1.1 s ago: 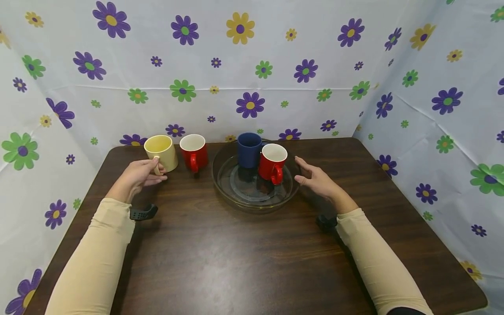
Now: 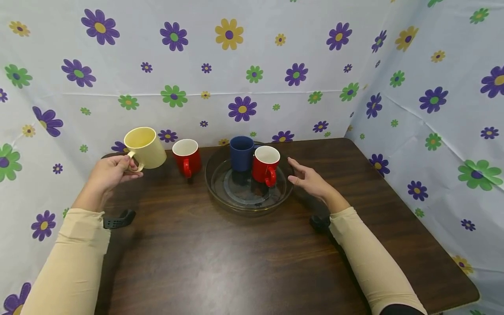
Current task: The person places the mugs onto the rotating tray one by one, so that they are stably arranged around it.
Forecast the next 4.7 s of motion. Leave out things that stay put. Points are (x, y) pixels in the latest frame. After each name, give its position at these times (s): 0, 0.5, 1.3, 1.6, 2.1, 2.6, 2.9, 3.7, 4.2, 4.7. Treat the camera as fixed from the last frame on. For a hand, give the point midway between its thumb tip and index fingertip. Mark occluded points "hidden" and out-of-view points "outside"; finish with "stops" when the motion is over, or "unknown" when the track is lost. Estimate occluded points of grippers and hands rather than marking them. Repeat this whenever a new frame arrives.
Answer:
yellow mug: (145, 148) (155, 145) (194, 156) (212, 162) (234, 168) (244, 174) (248, 178) (253, 180) stops
left hand: (131, 163) (135, 162) (168, 169) (186, 174) (211, 179) (222, 181) (227, 184) (233, 187) stops

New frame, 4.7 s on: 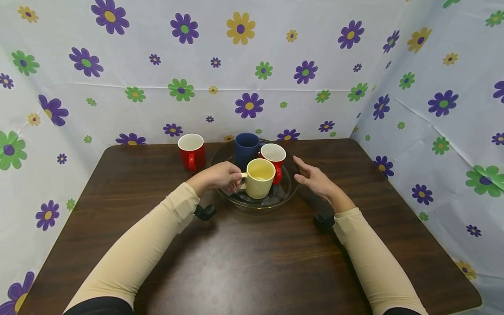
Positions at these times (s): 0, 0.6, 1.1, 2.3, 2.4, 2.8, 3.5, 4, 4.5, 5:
left hand: (239, 183) (229, 167) (185, 158) (190, 162) (188, 162) (184, 162) stops

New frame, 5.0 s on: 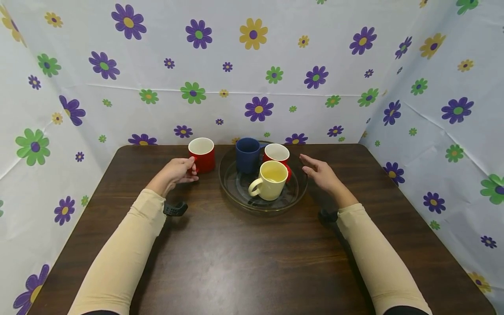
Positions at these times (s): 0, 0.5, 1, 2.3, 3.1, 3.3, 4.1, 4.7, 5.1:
right hand: (302, 162) (306, 170) (304, 175) (304, 171) (304, 167) (303, 166) (301, 161) (300, 159) (302, 157)

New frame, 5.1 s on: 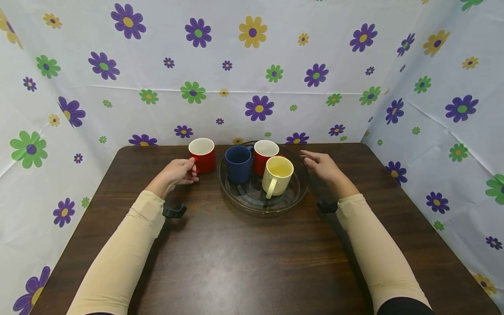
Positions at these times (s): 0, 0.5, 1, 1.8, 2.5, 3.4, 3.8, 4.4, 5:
red mug with white interior: (203, 155) (203, 155) (203, 155) (201, 155) (198, 150) (193, 146) (197, 147) (209, 150) (220, 152)
left hand: (194, 165) (193, 165) (193, 164) (190, 164) (184, 160) (176, 157) (176, 159) (185, 162) (193, 162)
right hand: (303, 156) (305, 170) (304, 171) (304, 169) stops

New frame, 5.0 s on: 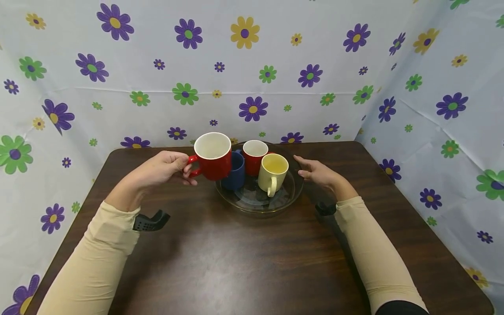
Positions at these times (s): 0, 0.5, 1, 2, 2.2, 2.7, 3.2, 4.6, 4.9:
red mug with white interior: (213, 156) (233, 165) (245, 169) (257, 179) (256, 180) (256, 183) (258, 187) stops
left hand: (186, 167) (204, 171) (218, 175) (233, 183) (233, 184) (235, 187) (238, 190) (240, 195) (240, 194)

